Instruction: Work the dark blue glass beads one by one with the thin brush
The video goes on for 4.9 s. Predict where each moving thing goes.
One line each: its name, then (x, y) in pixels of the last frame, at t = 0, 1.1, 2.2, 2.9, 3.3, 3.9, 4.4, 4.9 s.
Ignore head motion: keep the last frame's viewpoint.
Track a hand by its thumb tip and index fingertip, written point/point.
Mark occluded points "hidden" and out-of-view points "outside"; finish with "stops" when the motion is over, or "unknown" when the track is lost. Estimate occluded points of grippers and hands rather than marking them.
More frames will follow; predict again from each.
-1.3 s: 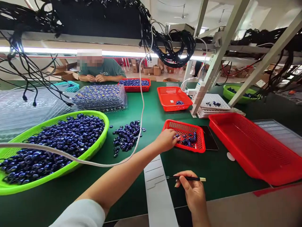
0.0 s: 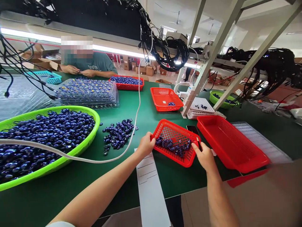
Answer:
thin black brush-like tool with pale end: (200, 146) hidden (188, 152) (201, 165) (209, 128) (184, 119) (191, 164) (183, 167)
small red perforated basket: (175, 143) (185, 131) (175, 132) (181, 139) (187, 123) (168, 121) stops
bunch of stacked dark blue beads: (174, 146) (178, 136) (170, 140) (167, 142) (169, 144) (169, 145) (168, 149) (168, 149)
left hand: (155, 138)/(154, 140) (177, 154)/(167, 130) (174, 151)/(165, 129) (173, 148)/(169, 137) (174, 149)/(170, 140) (173, 149)/(172, 141) (165, 135)/(170, 137) (158, 159)/(161, 151)
right hand: (194, 143)/(193, 145) (198, 123)/(201, 117) (189, 142)/(188, 132) (201, 150)/(203, 140) (203, 122)/(205, 120) (179, 118)/(186, 119) (199, 156)/(186, 156) (183, 165)/(181, 165)

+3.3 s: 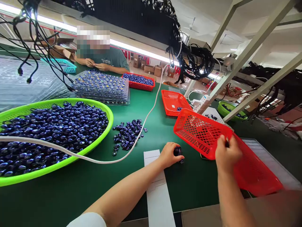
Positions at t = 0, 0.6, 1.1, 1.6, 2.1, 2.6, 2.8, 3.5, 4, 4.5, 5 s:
thin black brush-like tool with pale end: (227, 143) (196, 128) (205, 179) (195, 180) (191, 179) (192, 182) (190, 183) (177, 184) (177, 186) (176, 184) (179, 186)
small red perforated basket: (202, 134) (178, 127) stops
dark blue glass bead: hidden hidden hidden hidden (170, 164) (160, 164) (155, 164) hidden hidden hidden hidden
left hand: (184, 158)/(181, 148) (183, 158)/(182, 149) (177, 143)/(181, 145) (168, 167)/(171, 159) (166, 163)/(171, 164) (169, 161)/(171, 162) (155, 165)/(160, 166) (146, 191)/(153, 192) (147, 194)/(152, 194) (147, 194)/(153, 193) (147, 191)/(155, 192)
right hand: (221, 136)/(222, 134) (191, 126)/(197, 128) (215, 172)/(199, 168) (196, 179)/(193, 177) (189, 179)/(187, 176) (189, 182)/(186, 179) (184, 182)/(182, 176) (168, 184)/(169, 183) (168, 184)/(169, 185) (167, 184)/(168, 186) (170, 184)/(170, 185)

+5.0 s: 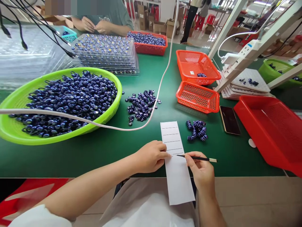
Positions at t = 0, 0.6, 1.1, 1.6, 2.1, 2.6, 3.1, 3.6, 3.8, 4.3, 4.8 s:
thin black brush-like tool with pale end: (197, 158) (194, 156) (194, 158) (209, 157) (208, 156) (208, 158) (207, 158) (208, 158) (207, 158) (204, 161) (202, 160)
left hand: (164, 158)/(171, 159) (164, 158)/(172, 159) (164, 159)/(171, 159) (173, 151)/(180, 149) (181, 152)/(183, 146) (177, 151)/(184, 147) (177, 151)/(184, 147) (181, 154)/(182, 149) (181, 155)/(178, 149) (179, 153)/(177, 148) (178, 152)/(177, 149)
right hand: (187, 155)/(187, 155) (184, 155)/(184, 156) (185, 156)/(185, 156) (201, 153)/(202, 153) (199, 152)/(201, 152) (197, 153)/(198, 153) (196, 153)/(196, 152) (198, 153)/(199, 153) (197, 154)/(198, 154) (192, 156)/(193, 154) (190, 156)/(192, 153)

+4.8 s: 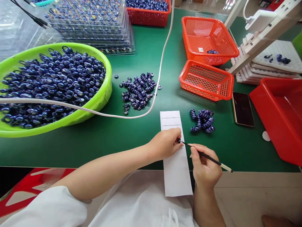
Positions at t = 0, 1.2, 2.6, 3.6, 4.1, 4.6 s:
thin black brush-like tool with pale end: (207, 156) (205, 155) (205, 154) (222, 158) (222, 158) (204, 155)
dark blue glass bead: hidden hidden hidden hidden (192, 132) (163, 136)
left hand: (179, 144)/(177, 142) (179, 144)/(178, 141) (178, 143)/(178, 141) (191, 134)/(195, 130) (189, 133)/(190, 132) (161, 139)/(167, 140)
right hand: (193, 150)/(195, 148) (191, 150)/(193, 147) (192, 149)/(192, 146) (212, 149)/(212, 148) (212, 150)/(212, 148) (191, 151)/(191, 149)

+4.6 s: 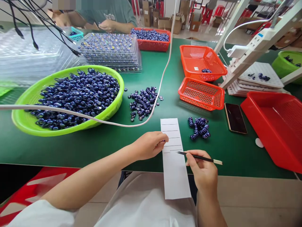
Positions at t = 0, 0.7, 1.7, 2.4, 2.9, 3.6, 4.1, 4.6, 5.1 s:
thin black brush-like tool with pale end: (200, 158) (192, 154) (209, 154) (207, 155) (207, 155) (210, 156) (209, 156) (207, 157) (205, 157)
dark blue glass bead: (164, 141) hidden (175, 141) (179, 146) stops
left hand: (162, 143)/(167, 144) (160, 153)/(166, 156) (177, 146)/(178, 146) (180, 151)/(183, 145) (180, 149)/(184, 145) (180, 148)/(183, 148) (181, 149)/(183, 146) (182, 149)/(183, 143) (182, 150)/(184, 144)
right hand: (189, 153)/(189, 152) (181, 152)/(183, 153) (203, 149)/(204, 151) (197, 150)/(199, 150) (198, 150)/(200, 151) (201, 151)/(204, 152) (201, 151)/(204, 152) (196, 151)/(198, 151) (193, 151)/(194, 150)

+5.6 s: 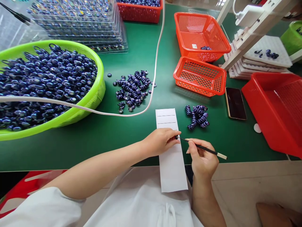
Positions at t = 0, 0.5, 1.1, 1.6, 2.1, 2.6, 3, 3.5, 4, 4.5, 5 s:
thin black brush-like tool with pale end: (203, 148) (202, 150) (203, 152) (202, 151) (208, 152) (220, 156) (219, 155) (211, 147) (203, 145) (204, 146) (202, 145)
dark blue glass bead: hidden hidden hidden hidden hidden hidden (191, 129) (177, 130) hidden hidden hidden
left hand: (179, 141)/(181, 134) (178, 141)/(181, 134) (177, 140)/(180, 135) (177, 140)/(180, 135) (163, 127)/(168, 120) (183, 130)/(190, 127) (187, 130)/(188, 131) (177, 133)/(179, 133) (168, 147)/(175, 145) stops
right hand: (191, 142)/(192, 141) (188, 145)/(190, 142) (188, 146)/(189, 143) (188, 145)/(189, 142) (195, 146)/(197, 145) (210, 148)/(213, 148) (210, 148)/(213, 148) (200, 141)/(202, 141) (191, 142)/(192, 143) stops

